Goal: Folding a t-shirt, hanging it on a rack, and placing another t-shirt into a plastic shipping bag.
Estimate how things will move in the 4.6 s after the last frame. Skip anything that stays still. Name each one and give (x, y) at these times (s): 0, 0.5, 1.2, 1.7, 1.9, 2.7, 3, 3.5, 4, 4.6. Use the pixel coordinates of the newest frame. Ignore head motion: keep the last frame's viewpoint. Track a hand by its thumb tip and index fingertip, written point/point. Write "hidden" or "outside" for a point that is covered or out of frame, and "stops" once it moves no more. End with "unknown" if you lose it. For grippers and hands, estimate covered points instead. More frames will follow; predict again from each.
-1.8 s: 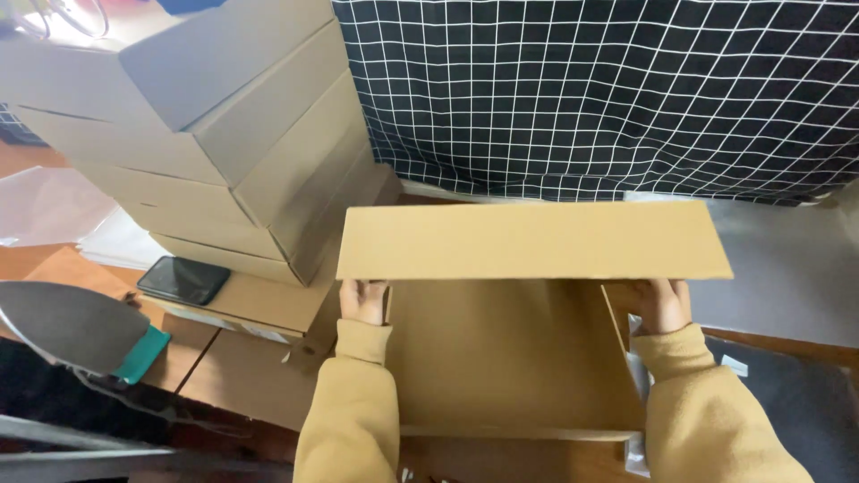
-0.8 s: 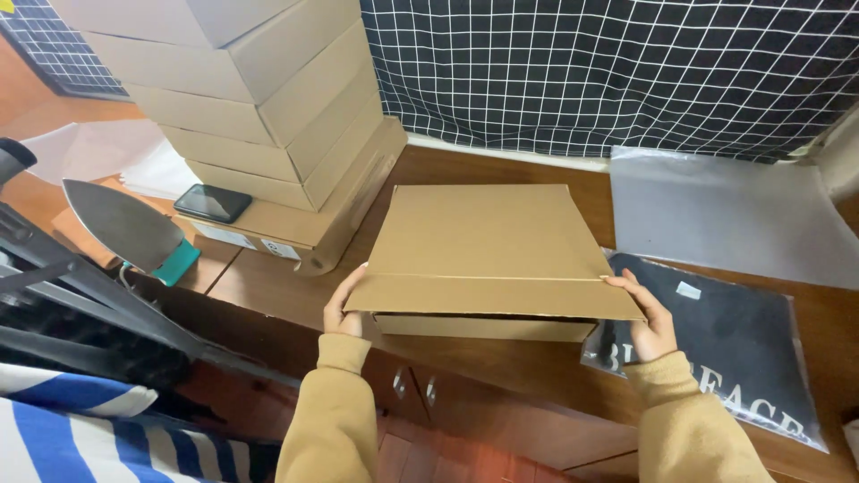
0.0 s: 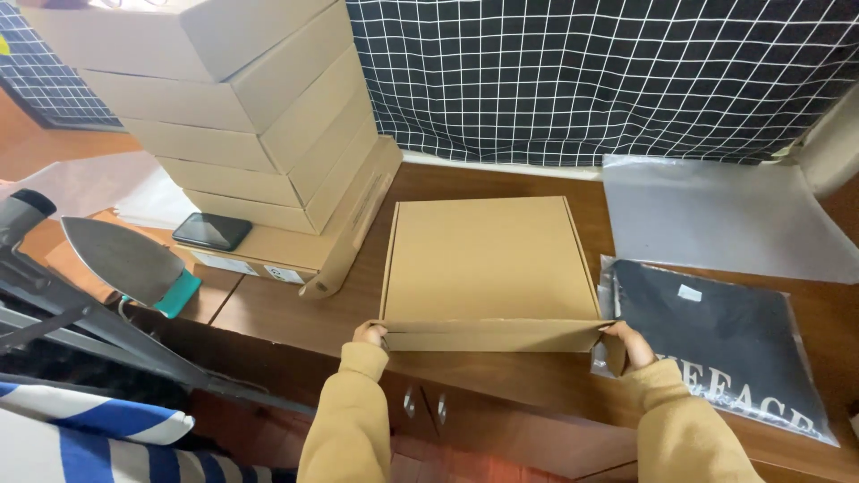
brown cardboard mailer box: (489, 272) (498, 261) (509, 263) (502, 248) (496, 243) (484, 255) (490, 267) (569, 205) (761, 202) outside
left hand: (387, 332)/(388, 329) (379, 289)/(379, 260) (346, 262)/(346, 216) (308, 242)/(344, 217) (326, 238)/(348, 217) (369, 285)/(375, 293) (385, 299)/(387, 312) (409, 273)/(411, 267) (517, 255)/(517, 247) (632, 291)/(639, 279)
right hand: (602, 327)/(595, 325) (647, 287)/(625, 256) (679, 261)/(669, 217) (691, 245)/(664, 216) (666, 236)/(652, 213) (619, 267)/(601, 296) (604, 288)/(607, 310) (721, 327)/(697, 320) outside outside

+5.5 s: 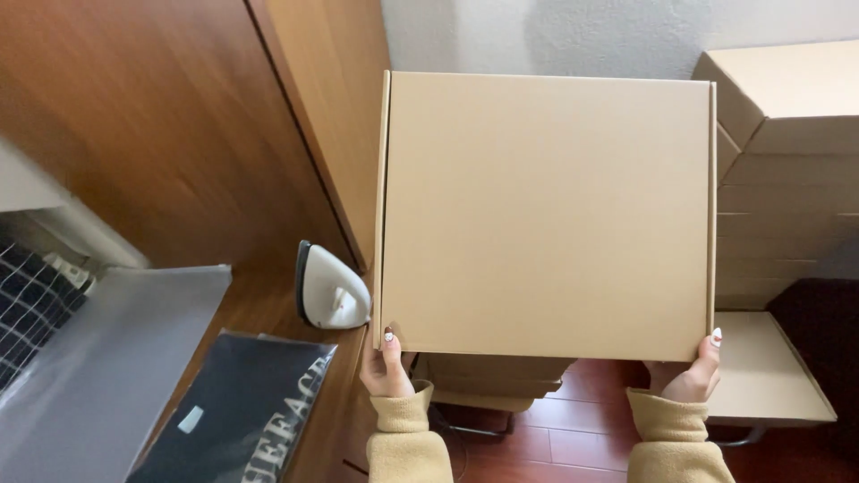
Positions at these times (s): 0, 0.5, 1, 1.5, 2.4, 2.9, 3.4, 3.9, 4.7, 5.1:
brown cardboard mailer box: (546, 215) (580, 190) (558, 172) (542, 163) (544, 140) (521, 165) (499, 196) (514, 189) (531, 171) (539, 153)
left hand: (389, 335)/(385, 320) (449, 272)/(447, 269) (451, 231)/(456, 234) (444, 207)/(445, 210) (476, 191)/(459, 193) (477, 205)/(459, 194) (477, 204)/(462, 196) (477, 203)/(463, 196) (478, 200)/(461, 187) (479, 192)/(457, 184)
right hand: (718, 333)/(695, 322) (729, 273)/(706, 273) (674, 225)/(664, 228) (631, 183)/(625, 207) (614, 169)/(607, 179) (576, 180)/(579, 171) (548, 208)/(552, 197) (559, 199)/(566, 187) (580, 185)/(588, 166) (595, 166)/(602, 153)

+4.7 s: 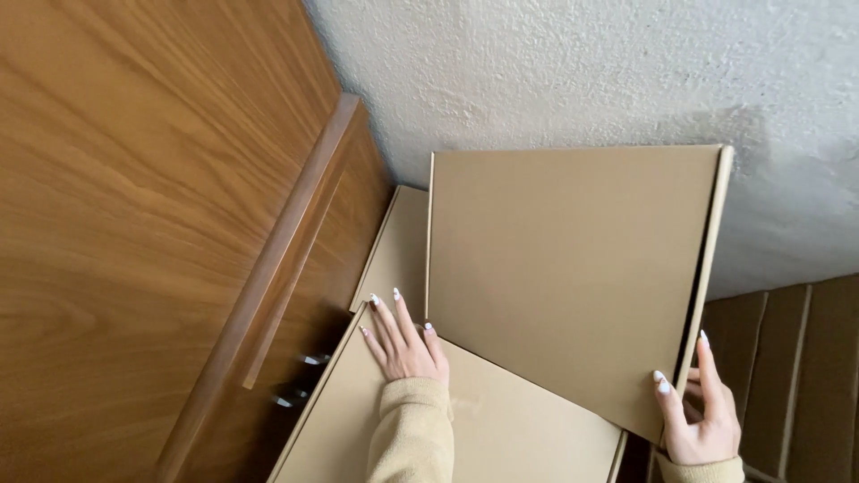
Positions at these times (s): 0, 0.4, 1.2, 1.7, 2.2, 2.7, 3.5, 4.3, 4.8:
brown cardboard mailer box: (570, 275) (604, 275) (527, 277) (528, 254) (536, 260) (539, 249) (480, 274) (464, 258) (458, 259)
left hand: (426, 329)/(394, 296) (420, 337)/(378, 307) (399, 354)/(348, 325) (420, 346)/(367, 315) (415, 356)/(369, 326) (377, 337)/(350, 315) (370, 337)/(349, 316) (371, 329)/(349, 310) (371, 330)/(350, 311)
right hand: (660, 382)/(703, 340) (721, 404)/(760, 361) (651, 362)/(657, 356) (650, 352)/(660, 335) (667, 385)/(669, 358) (659, 370)/(658, 350) (555, 333)/(569, 319) (523, 324)/(539, 312) (525, 331)/(539, 313)

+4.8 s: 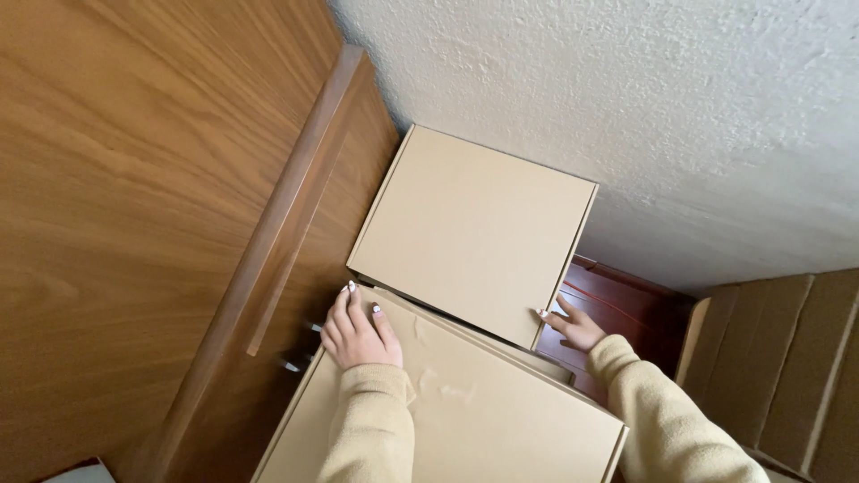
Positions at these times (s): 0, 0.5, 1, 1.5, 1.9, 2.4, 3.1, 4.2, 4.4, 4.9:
brown cardboard mailer box: (472, 233) (453, 238) (453, 238) (453, 238) (453, 238) (453, 238) hidden hidden hidden hidden
left hand: (375, 309)/(354, 289) (370, 314)/(354, 294) (341, 429)/(324, 397) outside outside outside outside outside outside outside
right hand: (540, 312)/(557, 293) (685, 298)/(662, 298) (643, 455)/(606, 482) outside outside outside outside outside outside outside

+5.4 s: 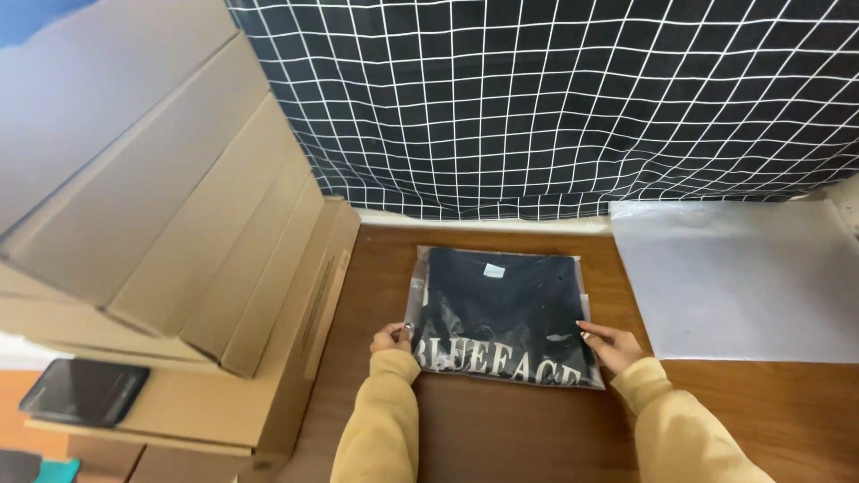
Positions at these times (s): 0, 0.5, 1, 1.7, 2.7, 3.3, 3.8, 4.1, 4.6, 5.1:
folded black BLUEFACE t-shirt: (501, 317) (498, 296) (501, 296) (500, 291) (493, 274) (511, 323) stops
clear plastic zip bag: (499, 317) (495, 296) (498, 296) (498, 291) (505, 323) (508, 353) (511, 370) (511, 372) (511, 369) (525, 383)
left hand: (406, 332)/(406, 328) (409, 325)/(403, 306) (407, 354)/(401, 325) (413, 342)/(405, 324) (420, 300)/(415, 308) (414, 423)/(401, 419) (403, 463)/(403, 455) (403, 459)/(402, 456) (482, 470)/(471, 439) outside
right hand: (589, 337)/(585, 325) (575, 325)/(580, 300) (577, 369)/(586, 333) (577, 351)/(573, 338) (602, 304)/(588, 302) (622, 416)/(598, 413) outside/(616, 466) (633, 472)/(624, 465) (624, 459)/(621, 457) (634, 462)/(633, 473)

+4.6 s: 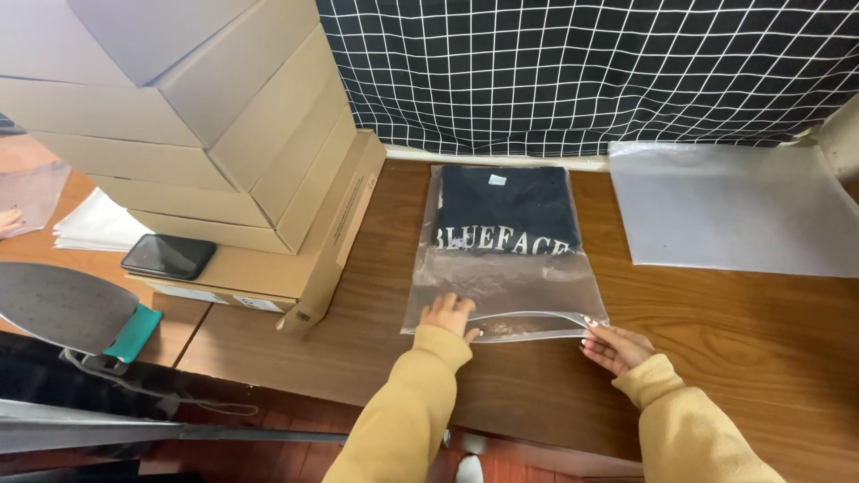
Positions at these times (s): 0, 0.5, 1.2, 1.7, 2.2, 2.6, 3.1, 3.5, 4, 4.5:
folded black BLUEFACE t-shirt: (506, 211) (506, 211) (506, 211) (506, 211) (508, 208) (504, 198) (506, 201) (523, 260) (543, 277) (547, 267)
clear plastic zip bag: (505, 251) (515, 257) (544, 254) (539, 247) (536, 247) (535, 249) (538, 254) (576, 302) (600, 323) (505, 292)
left hand: (476, 331)/(469, 308) (496, 333)/(490, 327) (572, 335)/(564, 326) (571, 317)/(565, 306) (480, 273)/(479, 267) (460, 267)/(459, 261) (444, 262)/(444, 258) (439, 238)/(438, 235) (471, 247)/(467, 248) (404, 229)/(403, 225)
right hand: (592, 324)/(591, 328) (602, 331)/(601, 343) (568, 308)/(566, 284) (560, 283)/(544, 280) (528, 236)/(531, 254) (525, 214)/(539, 251) (527, 218)/(525, 243) (566, 283)/(556, 289) (590, 300)/(591, 297) (597, 294)/(592, 297)

